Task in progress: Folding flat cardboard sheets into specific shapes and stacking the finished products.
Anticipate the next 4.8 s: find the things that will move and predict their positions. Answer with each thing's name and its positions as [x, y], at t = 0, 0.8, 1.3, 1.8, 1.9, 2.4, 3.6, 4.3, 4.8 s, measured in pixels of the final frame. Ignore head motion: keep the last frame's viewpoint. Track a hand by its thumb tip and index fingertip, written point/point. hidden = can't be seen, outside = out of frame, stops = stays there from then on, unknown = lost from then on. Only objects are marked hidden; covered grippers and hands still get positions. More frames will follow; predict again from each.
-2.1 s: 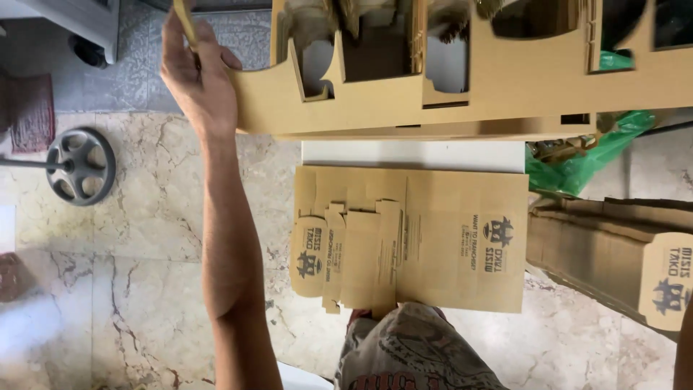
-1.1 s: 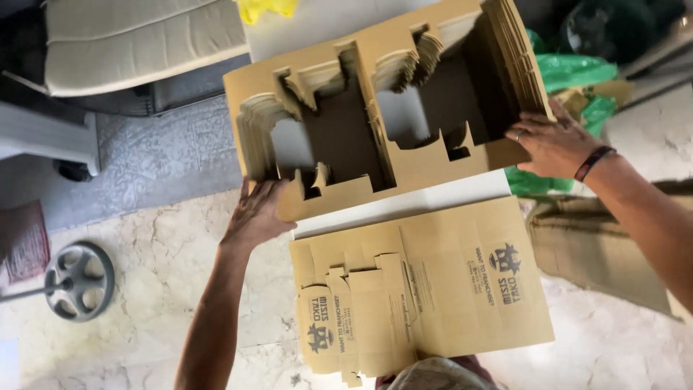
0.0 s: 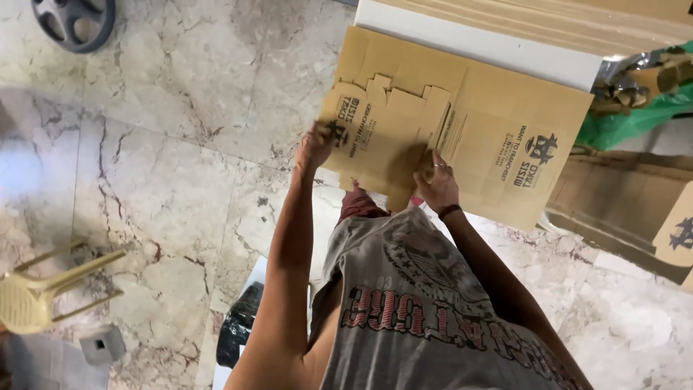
die-cut printed box blank: [384, 135] [361, 149] [519, 200] outside outside outside outside stops
left hand: [338, 140]/[324, 124] [303, 152]/[305, 136] [453, 183]/[451, 177] [682, 240]/[668, 237] [664, 228]/[653, 224] outside [451, 131]/[448, 105] [347, 64]/[348, 39] [346, 47]/[351, 37]
right hand: [414, 177]/[434, 151] [402, 163]/[416, 159] [559, 235]/[578, 222] outside outside outside [577, 245]/[584, 243] [516, 219]/[518, 230] [524, 229]/[520, 237]

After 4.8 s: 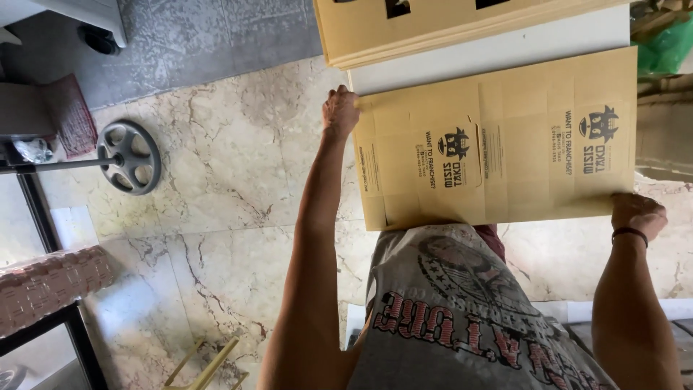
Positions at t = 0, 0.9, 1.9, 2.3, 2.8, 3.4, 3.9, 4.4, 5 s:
bunch of printed cardboard sheets: [496, 143] [489, 144] [485, 150] [494, 145] [492, 152] [512, 154] [484, 159] [487, 151] [530, 164]
left hand: [356, 109]/[357, 98] [347, 106]/[349, 106] [360, 130]/[353, 139] [369, 177]/[364, 172] [373, 202]/[366, 197] [379, 226]/[392, 213] [409, 211]/[402, 204] [429, 207]/[421, 205] [414, 204]/[408, 196]
right hand: [625, 200]/[624, 210] [622, 201]/[615, 212] [615, 196]/[619, 197] [605, 198]/[641, 205] [546, 232]/[552, 235] [545, 226]/[530, 237] [537, 218]/[515, 230] [565, 193]/[537, 188] [631, 180]/[634, 180]

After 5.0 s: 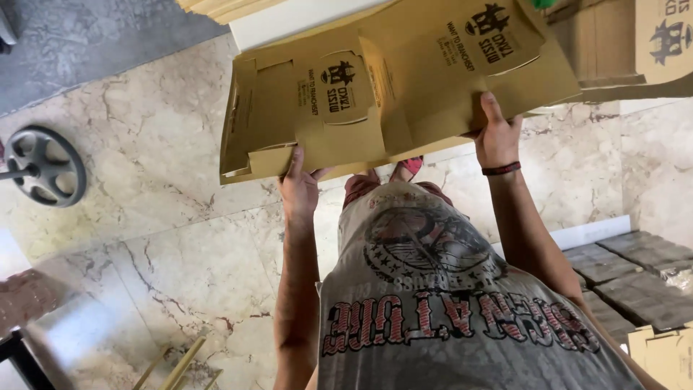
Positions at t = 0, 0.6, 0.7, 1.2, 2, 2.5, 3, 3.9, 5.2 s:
bunch of printed cardboard sheets: [390, 92] [380, 127] [377, 124] [381, 123] [377, 118] [378, 125] [380, 122] [381, 127] [387, 128]
left hand: [298, 150]/[295, 144] [289, 213]/[281, 216] [286, 209]/[269, 209] [342, 159]/[316, 149] [446, 129]/[464, 77] [453, 120]/[472, 76] [443, 128]/[468, 88] [388, 148]/[433, 137] [394, 151]/[435, 133]
right hand: [484, 96]/[492, 99] [516, 148]/[505, 147] [511, 142]/[505, 144] [491, 134]/[494, 139] [491, 102]/[492, 102] [463, 36]/[484, 48] [534, 87]/[553, 82] [401, 181]/[410, 186] [431, 175]/[427, 181]

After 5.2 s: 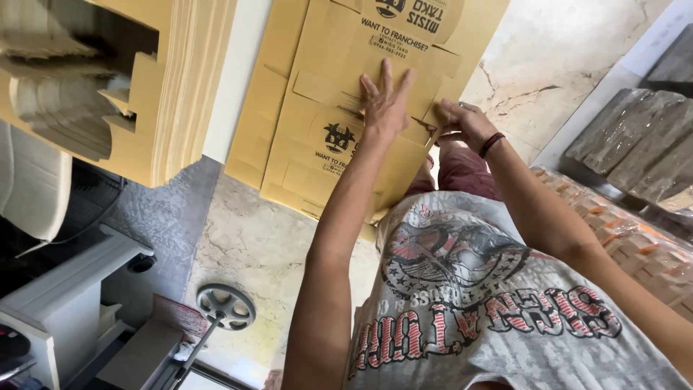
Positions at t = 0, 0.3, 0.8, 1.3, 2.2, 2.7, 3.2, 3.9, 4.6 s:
bunch of printed cardboard sheets: [374, 97] [366, 94] [363, 109] [367, 105] [365, 92] [360, 95] [367, 95] stops
left hand: [389, 117]/[410, 64] [401, 101]/[414, 51] [440, 72]/[407, 10] [421, 73]/[415, 12] [407, 65]/[432, 13] [385, 62]/[411, 22] [339, 181]/[339, 168] [309, 254]/[300, 246] [319, 215]/[312, 200]
right hand: [440, 104]/[447, 108] [434, 97]/[425, 96] [429, 85]/[445, 104] [441, 76]/[442, 89] outside/[473, 13] [487, 17]/[502, 5] outside outside [362, 234]/[374, 205]

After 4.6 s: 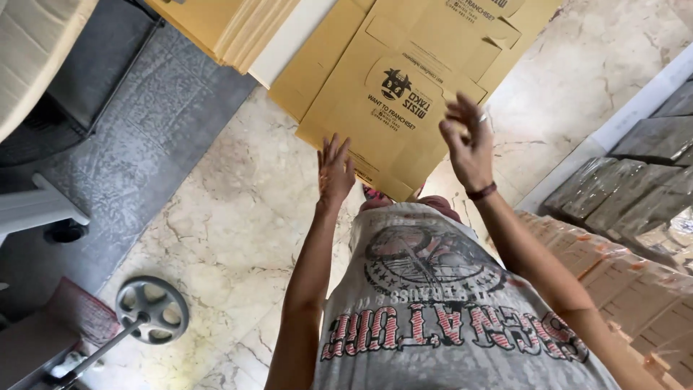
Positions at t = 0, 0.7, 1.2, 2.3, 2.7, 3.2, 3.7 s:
bunch of printed cardboard sheets: [428, 60] [417, 79] [418, 65] [408, 77] [404, 81] [411, 79] [415, 77]
left hand: [351, 160]/[350, 140] [334, 134]/[323, 106] [382, 172]/[392, 133] [431, 139]/[415, 92] [422, 143]/[413, 94] [417, 139]/[418, 98] [402, 125]/[410, 107]
right hand: [442, 128]/[457, 106] [393, 200]/[397, 203] [394, 195]/[396, 202] [418, 152]/[417, 164] [421, 149]/[416, 164] [423, 146]/[421, 157] [434, 127]/[426, 145]

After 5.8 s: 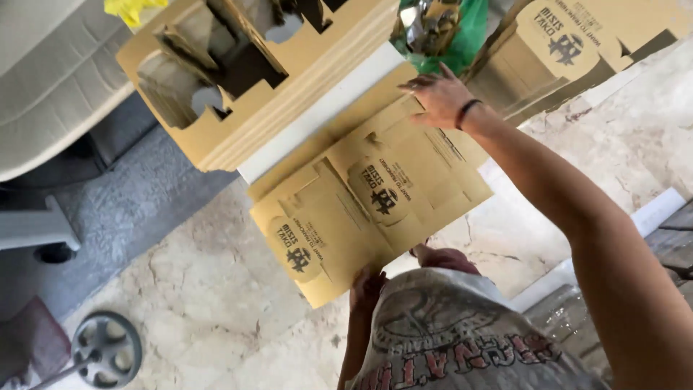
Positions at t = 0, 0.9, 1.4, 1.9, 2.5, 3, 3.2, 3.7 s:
bunch of printed cardboard sheets: [368, 200] [374, 200] [371, 197] [363, 211] [358, 211] [362, 203] stops
die-cut printed box blank: hidden hidden [456, 140] [497, 82] [579, 26] [570, 29] stops
left hand: [369, 266]/[367, 274] [323, 296]/[318, 298] [317, 295]/[295, 311] [321, 305]/[300, 314] [382, 273]/[381, 267] [391, 255]/[392, 254] stops
right hand: [414, 121]/[402, 88] [480, 177]/[480, 180] [476, 158]/[477, 161] [558, 94]/[553, 87] outside [654, 6]/[650, 5] [650, 7]/outside [657, 3]/outside

